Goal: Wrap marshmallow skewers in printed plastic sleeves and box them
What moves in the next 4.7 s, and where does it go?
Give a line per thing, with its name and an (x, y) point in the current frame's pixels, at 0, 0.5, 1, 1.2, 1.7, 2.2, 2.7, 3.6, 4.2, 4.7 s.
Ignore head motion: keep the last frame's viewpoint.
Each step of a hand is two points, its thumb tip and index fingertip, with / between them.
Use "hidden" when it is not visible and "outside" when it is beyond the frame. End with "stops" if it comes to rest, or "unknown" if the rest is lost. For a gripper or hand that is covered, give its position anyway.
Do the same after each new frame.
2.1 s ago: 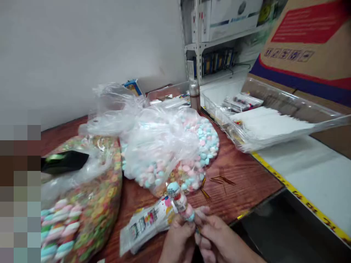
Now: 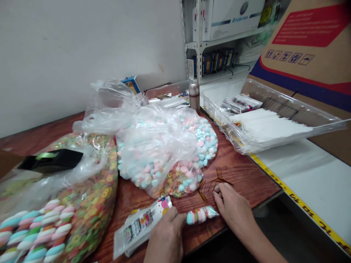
sleeved marshmallow skewer with blue tip: (201, 216) (201, 216) (203, 212) (203, 200) (207, 195) (194, 183) (200, 184) (189, 243) outside outside
gold twist tie: hidden hidden (214, 189) (218, 198) (205, 202) (195, 204) (195, 202) (201, 202) hidden hidden
clear printed plastic sleeve: (141, 223) (141, 223) (141, 223) (141, 223) (141, 223) (141, 223) (141, 223) (141, 223) (141, 223) (143, 234)
left hand: (178, 223)/(187, 227) (179, 223)/(188, 227) (180, 218)/(191, 213) (182, 210)/(192, 203) (188, 212)/(196, 201) (194, 199)/(195, 201) (193, 205)/(198, 197) (200, 230)/(208, 226) outside/(206, 258) outside
right hand: (218, 193)/(218, 197) (216, 187)/(219, 192) (218, 206)/(218, 212) (216, 222)/(213, 226) (201, 213)/(204, 222) (199, 208)/(196, 200) (201, 206)/(196, 210) (209, 221)/(202, 218) outside (151, 247)/(147, 237)

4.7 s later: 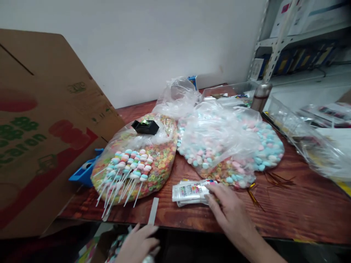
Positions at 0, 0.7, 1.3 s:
clear printed plastic sleeve: (193, 191) (220, 185) (221, 193)
left hand: (163, 242)/(171, 240) (214, 180)/(226, 182) (217, 182)/(214, 184)
right hand: (207, 197)/(202, 191) (236, 197)/(226, 188) (230, 192)/(230, 203)

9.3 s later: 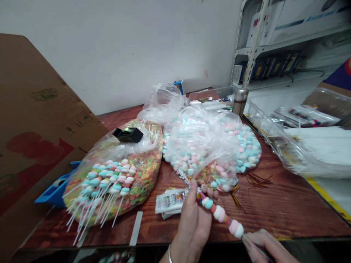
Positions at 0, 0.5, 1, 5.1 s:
left hand: (195, 180)/(200, 184) (195, 180)/(203, 185) (198, 182)/(206, 182) (202, 185)/(213, 190)

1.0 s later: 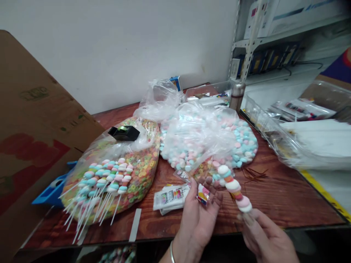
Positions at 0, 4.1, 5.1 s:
clear printed plastic sleeve: (195, 187) (190, 179) (195, 185)
left hand: (194, 179)/(201, 179) (198, 181)/(208, 186) (197, 178)/(205, 182)

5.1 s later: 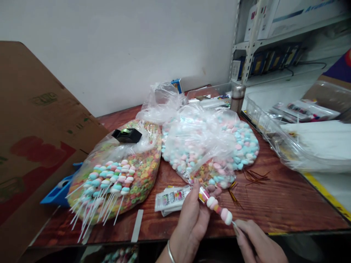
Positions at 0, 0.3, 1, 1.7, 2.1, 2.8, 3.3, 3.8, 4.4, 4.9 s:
clear printed plastic sleeve: (195, 186) (196, 186) (198, 179) (203, 181) (197, 181) (210, 182) (201, 187) (202, 188) (203, 190) (206, 189)
marshmallow skewer with white tip: (214, 205) (211, 205) (214, 197) (217, 197) (214, 197) (216, 191) (205, 192) (204, 191) (202, 188) (206, 189)
left hand: (198, 179)/(205, 184) (198, 179)/(212, 186) (203, 179)/(209, 179) (209, 183)/(219, 188) (205, 181)/(210, 181) (219, 190)/(230, 194) (200, 175)/(202, 175) (205, 178)/(206, 183) (200, 176)/(201, 171) (211, 186)/(215, 191)

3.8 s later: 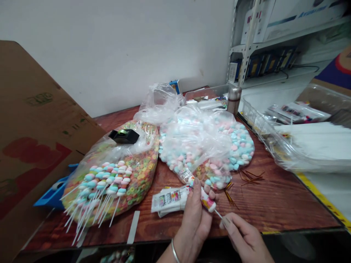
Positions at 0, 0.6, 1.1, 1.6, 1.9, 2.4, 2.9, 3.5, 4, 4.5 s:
clear printed plastic sleeve: (198, 189) (200, 191) (202, 190) (204, 185) (199, 184) (207, 201) (198, 179) (222, 184) (220, 179) (222, 178)
marshmallow skewer with white tip: (200, 192) (198, 189) (202, 190) (204, 185) (199, 184) (206, 199) (198, 178) (222, 184) (220, 179) (222, 178)
left hand: (201, 179)/(202, 184) (196, 177)/(197, 172) (207, 187)/(211, 192) (213, 199)/(219, 198) (208, 199)/(214, 197) (215, 219)/(220, 220) (202, 191)/(201, 193) (205, 194)/(211, 188) (210, 189)/(212, 189) (209, 193)/(213, 189)
right hand: (224, 220)/(223, 234) (222, 214)/(217, 227) (214, 214)/(212, 217) (216, 207)/(212, 211) (212, 206)/(208, 213) (213, 216)/(213, 235) (244, 190)/(241, 194) (213, 198)/(213, 207) (214, 196)/(214, 201) (215, 193)/(213, 198)

